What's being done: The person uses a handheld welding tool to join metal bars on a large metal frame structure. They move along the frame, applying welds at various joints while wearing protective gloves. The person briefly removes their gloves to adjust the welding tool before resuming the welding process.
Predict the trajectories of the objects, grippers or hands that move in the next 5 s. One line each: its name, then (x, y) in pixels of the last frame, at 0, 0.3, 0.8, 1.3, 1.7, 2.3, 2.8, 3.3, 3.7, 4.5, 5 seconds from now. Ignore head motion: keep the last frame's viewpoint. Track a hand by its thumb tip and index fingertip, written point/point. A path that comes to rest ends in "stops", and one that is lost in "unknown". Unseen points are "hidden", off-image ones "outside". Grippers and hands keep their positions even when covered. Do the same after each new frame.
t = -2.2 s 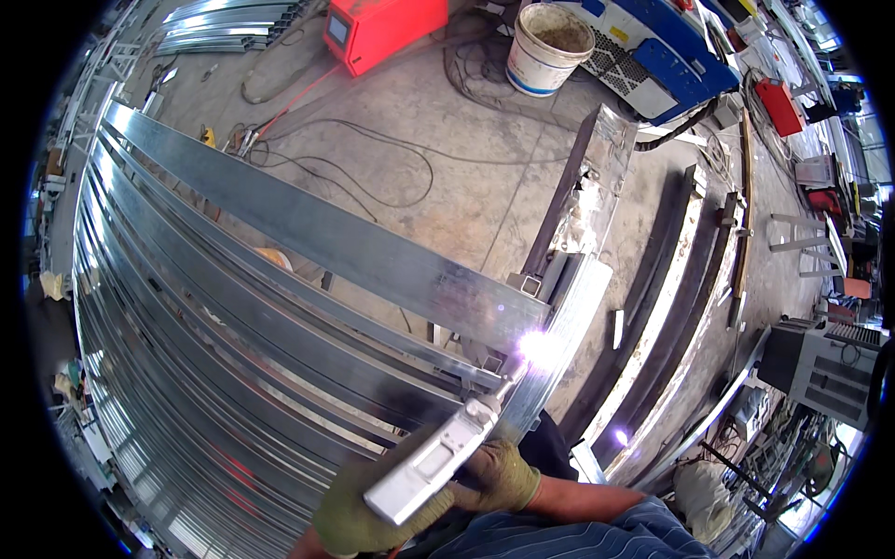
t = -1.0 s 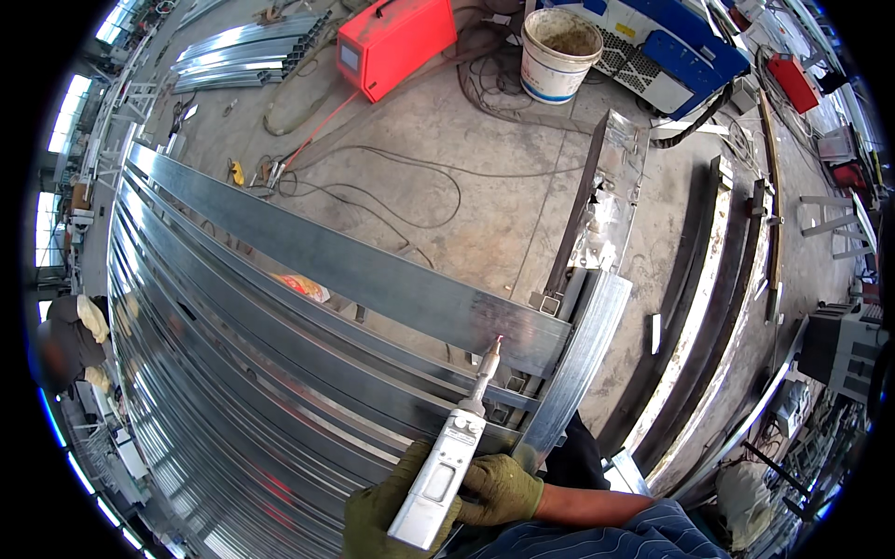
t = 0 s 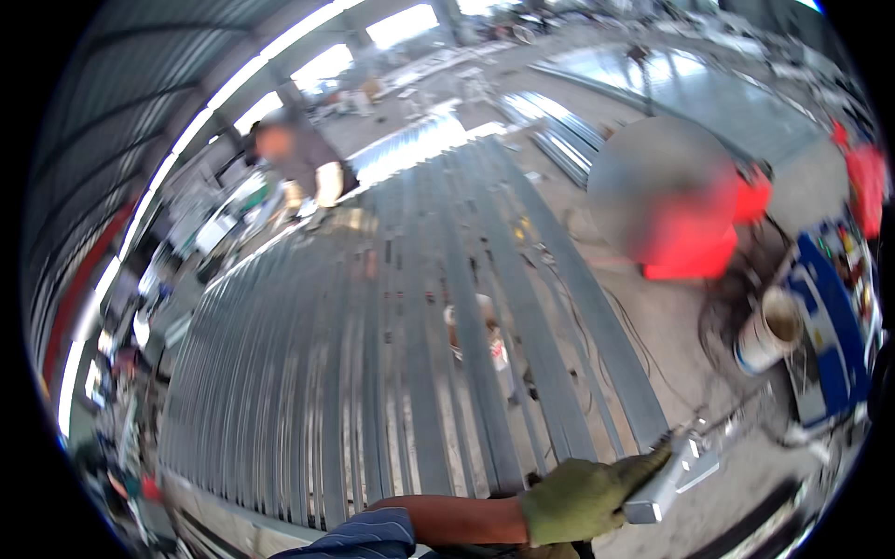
silver handheld laser welding gun: (674, 475) (660, 412) (744, 338) (811, 381) hidden (687, 524) (709, 507) (716, 510) (713, 515) (704, 546) (719, 517)
left hand: (627, 508)/(662, 436) (631, 471)/(624, 384) (515, 510)/(487, 499) (481, 521)/(462, 514) (488, 520)/(467, 512) (724, 535)/(710, 504) (742, 506)/(715, 489) (744, 505)/(718, 490) (744, 506)/(717, 492) (746, 527)/(728, 526) (747, 511)/(721, 499)
right hand: (510, 535)/(505, 515) (520, 522)/(516, 494) (704, 455)/(681, 432) (799, 443)/(769, 446) (784, 496)/(771, 468) outside outside outside outside outside outside

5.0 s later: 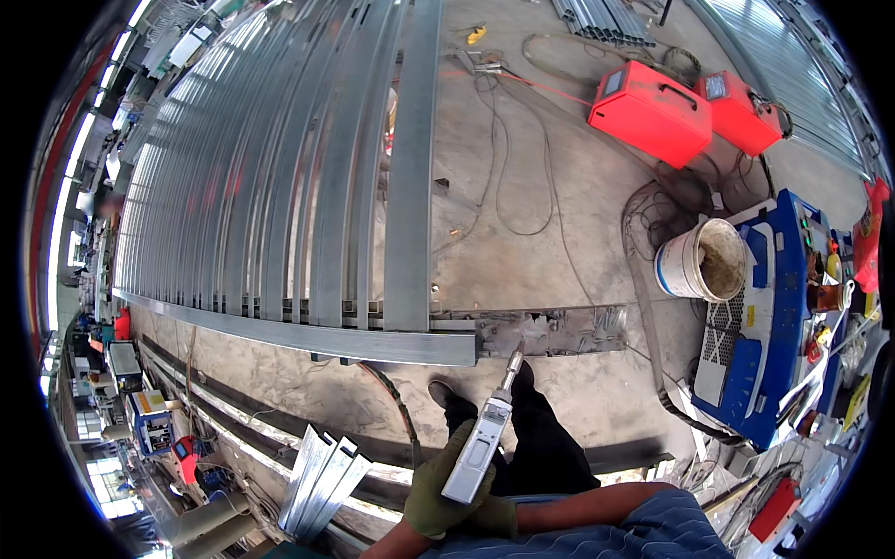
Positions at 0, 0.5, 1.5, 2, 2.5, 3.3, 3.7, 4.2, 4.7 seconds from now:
silver handheld laser welding gun: (478, 446) (481, 441) (448, 454) (480, 452) (483, 443) stops
left hand: (491, 472)/(470, 426) (495, 461)/(471, 414) (467, 479)/(456, 452) (496, 479)/(476, 431) (499, 464)/(477, 419) stops
right hand: (441, 526)/(425, 511) (443, 515)/(429, 504) (429, 549)/(407, 533) (436, 528)/(418, 506) (450, 524)/(439, 518) (451, 522)/(438, 511) stops

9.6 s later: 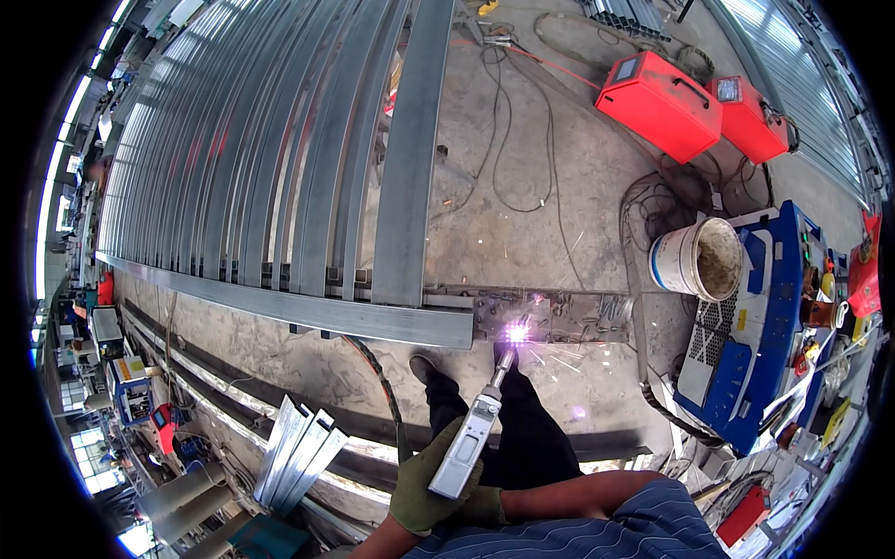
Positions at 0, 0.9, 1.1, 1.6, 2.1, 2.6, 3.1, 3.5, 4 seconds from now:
silver handheld laser welding gun: (466, 443) (462, 448) (460, 448) (450, 469) (455, 434) (458, 433) (449, 448) stops
left hand: (482, 467)/(461, 423) (478, 472)/(458, 428) (478, 471)/(457, 429) (467, 485)/(447, 443) (473, 457)/(452, 413) (474, 453)/(455, 409) (472, 460)/(450, 418) stops

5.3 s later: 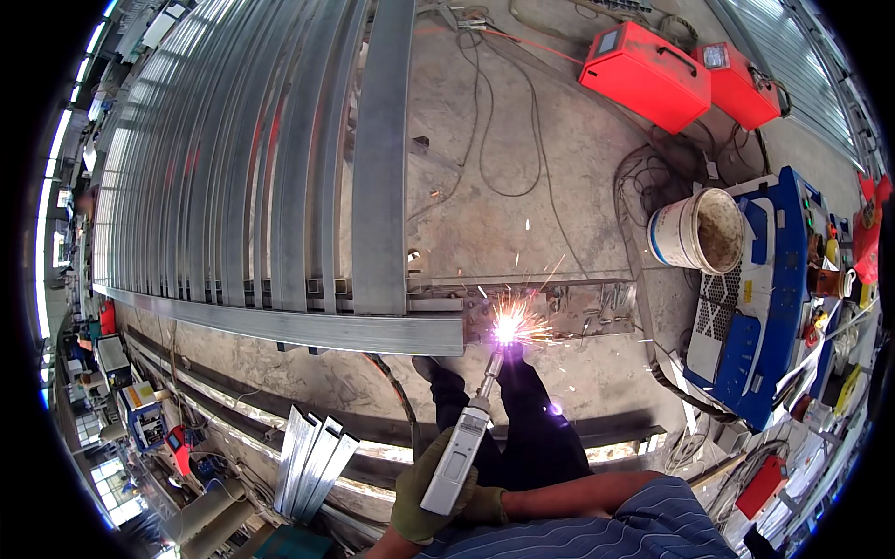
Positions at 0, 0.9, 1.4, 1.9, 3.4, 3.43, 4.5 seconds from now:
silver handheld laser welding gun: (457, 457) (457, 450) (442, 481) (213, 468) (299, 139) (288, 139) (236, 147)
left hand: (477, 475)/(451, 432) (468, 469)/(450, 439) (456, 499)/(438, 453) (251, 463)/(232, 443) (301, 166)/(289, 130) (292, 170)/(280, 131) (154, 116)/(165, 119)
right hand: (441, 518)/(427, 506) (438, 526)/(421, 515) (423, 529)/(412, 515) (339, 465)/(341, 447) (192, 285)/(224, 248) (187, 279)/(218, 242) (114, 161)/(125, 138)

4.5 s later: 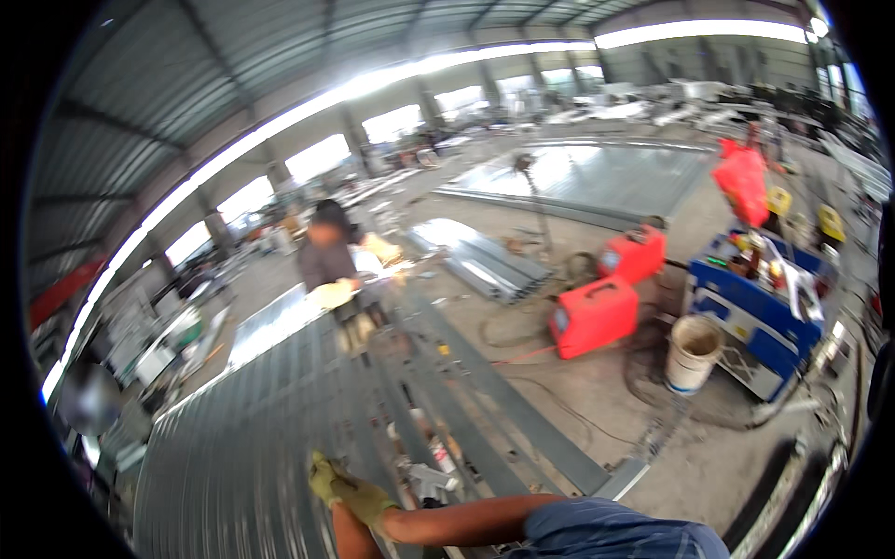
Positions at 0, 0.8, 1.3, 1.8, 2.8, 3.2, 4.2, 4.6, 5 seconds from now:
pair of olive green work gloves: hidden (335, 498) (413, 436) (461, 375) (474, 382) (423, 340) outside outside outside
left hand: (321, 463)/(325, 468) (322, 466)/(340, 474) (415, 442)/(408, 424) (458, 381)/(440, 361) (464, 393)/(455, 370) (423, 500)/(349, 471) outside (436, 522)/(408, 512) (450, 502)/(430, 489)
right hand: (323, 483)/(315, 471) (403, 499)/(398, 455) (419, 397)/(412, 403) (447, 329)/(443, 346) (473, 321)/(472, 341) (429, 313)/(419, 320) outside/(401, 549) (462, 469)/(460, 452) (556, 470)/(557, 460)

